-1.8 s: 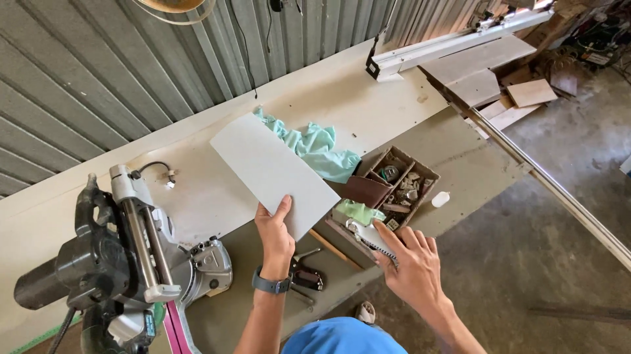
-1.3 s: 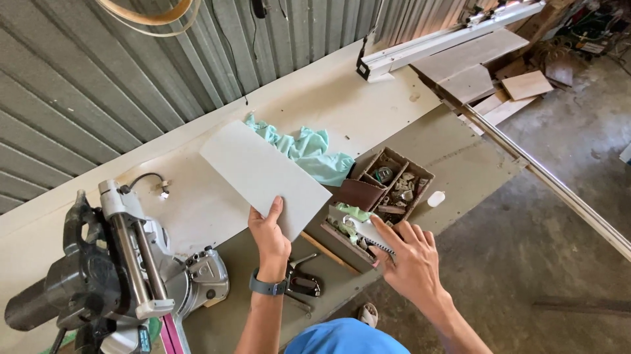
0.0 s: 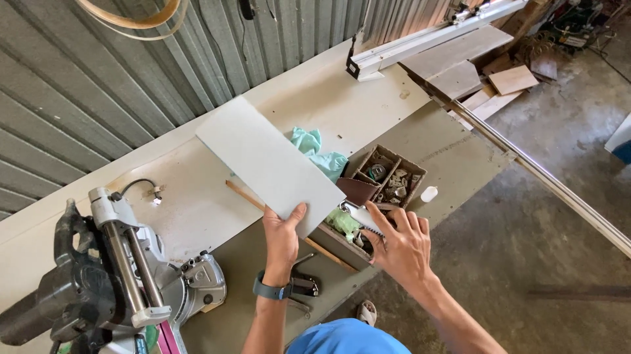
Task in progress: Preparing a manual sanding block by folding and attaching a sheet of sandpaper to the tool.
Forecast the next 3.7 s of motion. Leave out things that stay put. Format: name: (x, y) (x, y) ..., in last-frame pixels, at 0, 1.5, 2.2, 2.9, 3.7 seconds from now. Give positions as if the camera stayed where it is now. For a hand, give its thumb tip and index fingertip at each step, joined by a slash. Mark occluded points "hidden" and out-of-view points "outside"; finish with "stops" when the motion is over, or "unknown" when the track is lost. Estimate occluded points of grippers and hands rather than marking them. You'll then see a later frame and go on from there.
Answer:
white utility knife: (365, 219) (372, 208) (369, 215) (377, 188) (411, 139)
grey sandpaper sheet with blue backing: (269, 163) (293, 161) (283, 168) (315, 190) (292, 222)
left hand: (304, 200)/(287, 185) (322, 219)/(302, 194) (284, 201)/(271, 184) (311, 216)/(300, 198) (287, 239)/(284, 228)
right hand: (363, 231)/(368, 206) (374, 221)/(379, 197) (372, 224)/(379, 200) (378, 202)/(392, 174) (403, 159)/(406, 155)

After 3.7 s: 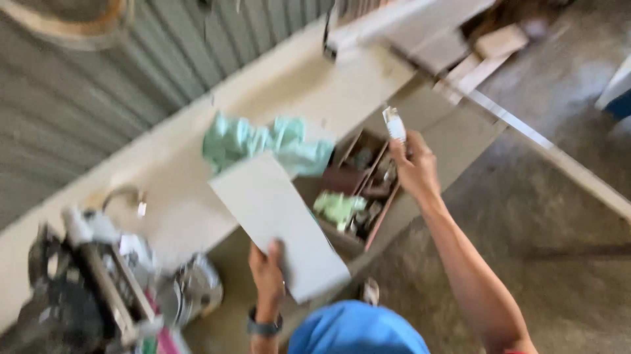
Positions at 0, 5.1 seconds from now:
left hand: (275, 245)/(272, 233) outside

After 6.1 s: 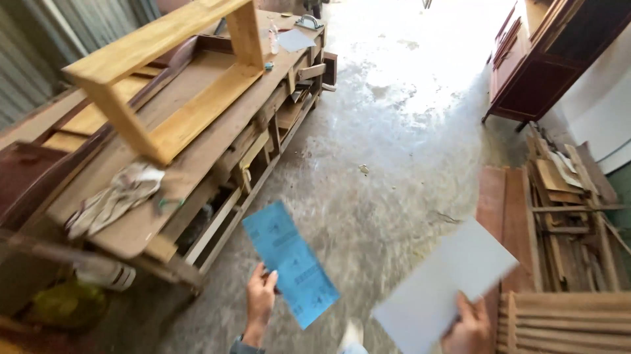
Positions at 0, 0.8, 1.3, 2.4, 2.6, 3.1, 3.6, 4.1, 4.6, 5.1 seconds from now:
grey sandpaper sheet with blue backing: (446, 285) (366, 47) (354, 18) (286, 16) outside outside outside outside outside outside
blue-backed sandpaper strip: (291, 264) (313, 97) (300, 55) (291, 34) stops
hand sanding block with grey handle: (309, 23) (309, 23) (309, 23) (313, 34) (306, 11) outside outside outside outside outside
left hand: (273, 274)/(274, 265) (308, 105)/(309, 104) (298, 60)/(292, 63) (282, 13)/(283, 19) outside outside outside outside outside outside
right hand: (452, 307)/(458, 290) (371, 52)/(376, 60) (356, 22)/(358, 27) (309, 34)/(307, 30) (307, 12)/(303, 10) outside outside outside outside outside

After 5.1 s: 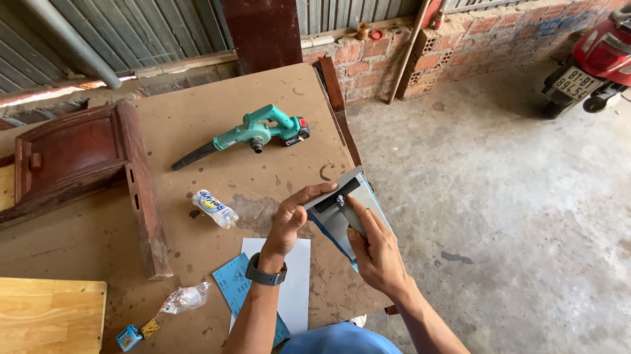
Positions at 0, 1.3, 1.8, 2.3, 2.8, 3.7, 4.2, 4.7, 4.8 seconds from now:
grey sandpaper sheet with blue backing: (340, 221) (336, 255) (338, 253) (336, 244) (339, 243) (342, 249) (335, 241) (329, 234) (328, 234)
hand sanding block with grey handle: (350, 218) (347, 261) (346, 255) (343, 245) (348, 240) (351, 244) (349, 236) stops
left hand: (306, 205)/(332, 183) (330, 253)/(335, 215) (330, 249)/(332, 213) (330, 242)/(329, 206) (331, 239)/(330, 202) (338, 244)/(340, 204) (335, 243)/(340, 221) (334, 230)/(328, 205) (331, 228)/(326, 203)
right hand: (352, 228)/(349, 197) (347, 238)/(345, 229) (346, 231)/(349, 221) (344, 229)/(345, 220) (353, 232)/(348, 215) (334, 241)/(354, 203) (336, 258)/(351, 210) (333, 256)/(344, 207) (332, 256)/(343, 207)

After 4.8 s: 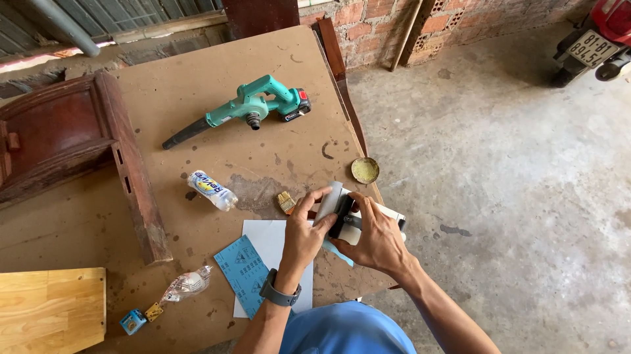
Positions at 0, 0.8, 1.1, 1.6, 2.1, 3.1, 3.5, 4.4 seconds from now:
grey sandpaper sheet with blue backing: (333, 221) (324, 206) (324, 211) (327, 214) (333, 228) (335, 206) (338, 208) (345, 228)
hand sanding block with grey handle: (363, 223) (365, 216) (363, 215) (368, 211) (358, 216) (365, 217) (366, 218) (366, 223)
left hand: (337, 215)/(331, 188) (319, 205)/(320, 184) (323, 205)/(321, 184) (328, 201)/(321, 183) (326, 203)/(323, 187) (330, 201)/(335, 183) (333, 198)/(338, 180) (347, 213)/(347, 184)
right hand: (338, 243)/(349, 192) (329, 238)/(336, 188) (326, 236)/(335, 185) (325, 225)/(338, 183) (327, 237)/(338, 185) (331, 233)/(349, 182) (327, 232)/(353, 181) (336, 228)/(359, 188)

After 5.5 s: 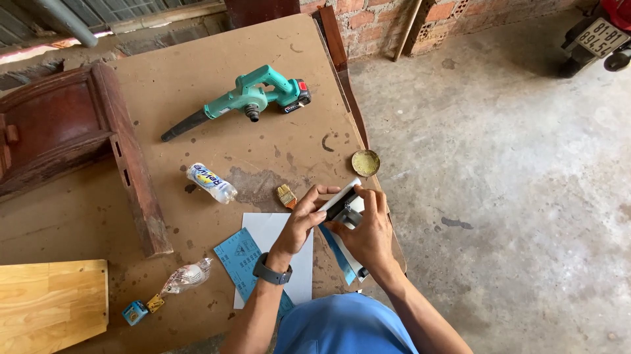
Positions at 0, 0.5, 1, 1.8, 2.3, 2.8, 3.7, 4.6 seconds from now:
grey sandpaper sheet with blue backing: (335, 234) (325, 250) (325, 252) (323, 217) (320, 192) (319, 188) (325, 183) (332, 180)
hand sanding block with grey handle: (352, 228) (337, 248) (338, 251) (333, 238) (328, 214) (328, 211) (329, 202) (332, 197)
left hand: (327, 211)/(339, 186) (326, 220)/(324, 205) (332, 226)/(326, 214) (328, 213)/(321, 199) (324, 204)/(314, 186) (323, 199)/(314, 180) (333, 201)/(322, 179) (336, 199)/(331, 178)
right hand: (326, 225)/(357, 188) (329, 237)/(349, 209) (333, 243)/(347, 211) (336, 216)/(345, 222) (335, 199)/(337, 209) (358, 205)/(335, 192) (343, 186)/(344, 193) (338, 194)/(342, 187)

